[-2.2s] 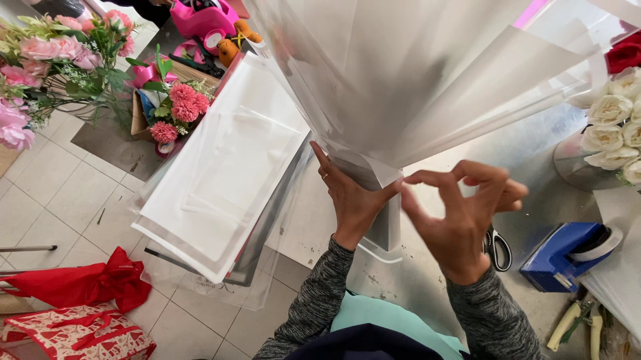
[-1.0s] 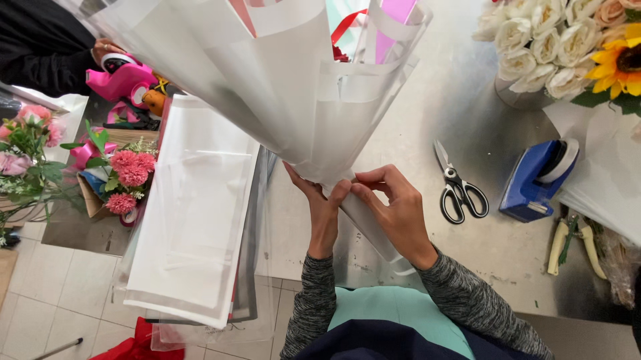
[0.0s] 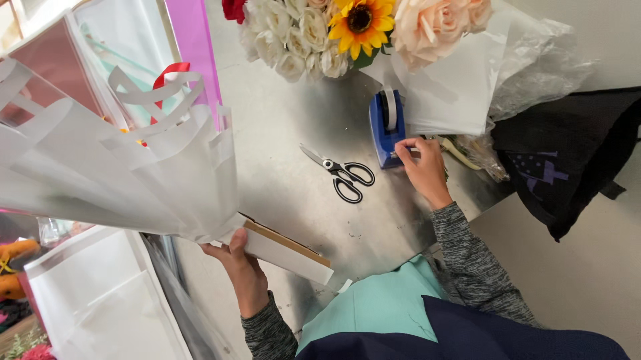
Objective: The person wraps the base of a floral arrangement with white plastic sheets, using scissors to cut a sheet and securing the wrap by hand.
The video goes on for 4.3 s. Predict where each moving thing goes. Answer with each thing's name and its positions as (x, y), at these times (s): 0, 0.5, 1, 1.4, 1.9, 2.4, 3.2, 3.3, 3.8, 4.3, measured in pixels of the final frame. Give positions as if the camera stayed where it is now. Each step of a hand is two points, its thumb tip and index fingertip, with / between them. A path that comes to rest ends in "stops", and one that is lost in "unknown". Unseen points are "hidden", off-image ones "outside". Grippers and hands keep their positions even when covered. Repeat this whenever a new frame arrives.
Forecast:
bouquet wrapped in white plastic: (150, 170) (141, 168) (117, 175) (135, 170) (123, 183) (158, 167) (168, 163) (162, 168) (125, 181) (124, 178)
left hand: (243, 235)/(200, 225) (231, 224)/(196, 224) (218, 224)/(165, 246) (228, 228)/(167, 242) (230, 223)/(155, 250) (241, 226)/(166, 242) (248, 228)/(177, 241) (245, 225)/(172, 239) (238, 230)/(154, 249) (233, 232)/(143, 255)
right hand: (398, 151)/(399, 153) (402, 164)/(409, 172) (364, 188)/(367, 183) (268, 241)/(247, 206) (230, 232)/(234, 204) (288, 222)/(291, 184) (290, 224)/(295, 178) (284, 214)/(290, 176) (228, 241)/(225, 220) (225, 236)/(229, 196)

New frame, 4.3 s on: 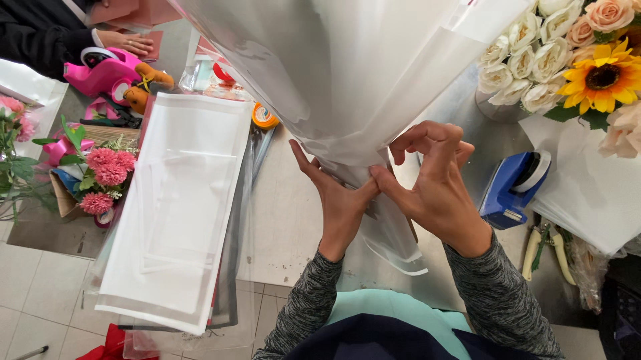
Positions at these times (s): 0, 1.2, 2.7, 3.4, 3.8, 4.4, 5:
bouquet wrapped in white plastic: (346, 80) (344, 67) (366, 71) (376, 64) (381, 67) (398, 70) (395, 75)
left hand: (380, 177)/(292, 146) (400, 181)/(305, 138) (381, 184)/(294, 137) (326, 156)/(323, 145) (332, 154)/(336, 150) (347, 162)/(357, 155) (354, 168)/(366, 155)
right hand: (378, 175)/(416, 147) (394, 162)/(395, 162) (368, 187)/(387, 165) (413, 165)/(419, 141) (429, 162)/(428, 140) (444, 167)/(437, 148) (451, 171)/(434, 155)

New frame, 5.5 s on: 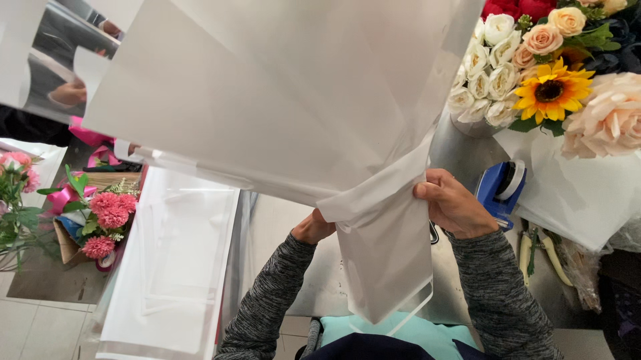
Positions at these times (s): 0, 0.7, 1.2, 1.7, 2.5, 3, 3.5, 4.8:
bouquet wrapped in white plastic: (316, 125) (280, 139) (285, 128) (284, 128) (281, 126) (289, 126) (270, 129) (288, 125)
left hand: (329, 203)/(360, 200) (333, 224)/(337, 194) (336, 214)/(352, 187) (331, 218)/(350, 189) (270, 215)/(294, 197) (286, 206)/(305, 199) (300, 190)/(322, 183) (326, 180)/(339, 172)
right hand: (413, 193)/(397, 190) (383, 186)/(382, 193) (363, 197)/(359, 187) (350, 198)/(354, 193) (378, 160)/(386, 151) (417, 145)/(416, 148) (521, 221)/(522, 219) (485, 252)/(488, 255)

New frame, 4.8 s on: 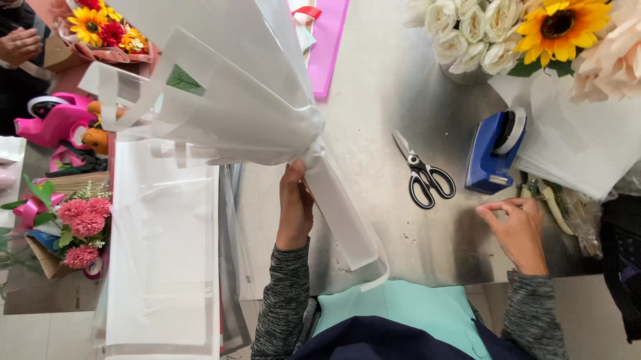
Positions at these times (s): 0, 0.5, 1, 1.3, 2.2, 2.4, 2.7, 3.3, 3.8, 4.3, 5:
bouquet wrapped in white plastic: (245, 105) (272, 98) (261, 102) (273, 104) (287, 108) (289, 105) (295, 100) (290, 107) (287, 108) (304, 105) (242, 126)
left hand: (300, 165)/(315, 151) (323, 171)/(328, 154) (325, 174)/(329, 156) (329, 172)/(332, 156) (339, 178)/(346, 162) (337, 178)/(348, 161) (343, 176)/(349, 162) (344, 177)/(366, 165) (345, 180)/(357, 170) (346, 181)/(352, 169) (298, 167)/(258, 170)
right hand: (481, 213)/(484, 215) (353, 180)/(351, 176) (340, 172)/(337, 176) (343, 166)/(341, 173) (356, 171)/(364, 154) (382, 189)/(379, 167) (385, 200)/(366, 167) (377, 203)/(349, 170) (355, 194)/(333, 174) (391, 181)/(391, 148) (391, 237)/(386, 221)

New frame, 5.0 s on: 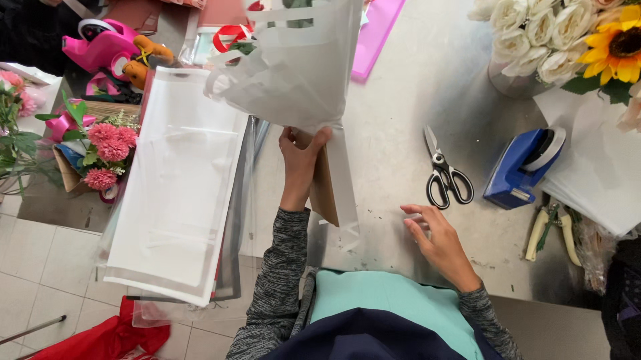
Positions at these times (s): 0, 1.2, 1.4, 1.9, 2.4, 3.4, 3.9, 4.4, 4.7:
bouquet wrapped in white plastic: (295, 75) (352, 70) stops
white plastic sheet: (596, 160) (596, 160) (596, 160) outside (453, 190) (375, 186) (373, 201) (341, 184) (325, 165)
translucent white plastic sheet: hidden hidden hidden hidden (438, 199) (293, 193) (297, 177) stops
left hand: (332, 134)/(289, 132) (343, 192)/(323, 175) (342, 200)/(328, 190) (346, 191)/(344, 180) (341, 150)/(329, 143) (271, 192)/(249, 176) (328, 226)/(300, 188) (305, 187)/(305, 183) (304, 228)/(296, 174)
right hand: (404, 225)/(402, 209) (581, 203)/(601, 206) outside outside (505, 227)/(497, 205) (425, 222)/(410, 182) (412, 208)/(394, 235) (371, 197)/(375, 194) (327, 206)/(317, 189)

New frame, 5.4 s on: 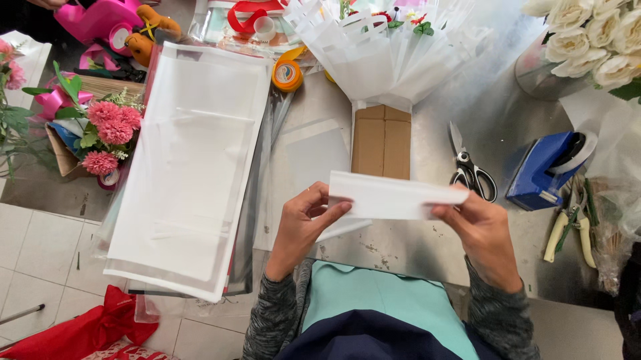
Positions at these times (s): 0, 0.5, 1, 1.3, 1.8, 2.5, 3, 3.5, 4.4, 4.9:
white plastic sheet: (391, 198) (423, 165) (449, 186) (455, 180) (474, 193) (496, 199) (483, 185) (480, 195) (502, 173) (494, 199)
left hand: (353, 211)/(349, 208) (391, 165)/(380, 170) (446, 197)/(439, 196) (455, 197)/(442, 196) (470, 199)/(470, 197) (489, 212)/(484, 204) (475, 200)/(466, 196) (482, 209)/(473, 207) (460, 184)/(449, 188) (498, 217)/(490, 210)
right hand: (435, 214)/(429, 205) (453, 156)/(465, 167) (456, 197)/(457, 200) (463, 204)/(464, 197) (481, 206)/(478, 205) (499, 216)/(497, 217) (488, 204)/(498, 198) (484, 210)/(493, 211) (544, 186)/(554, 193) (499, 205)/(503, 211)

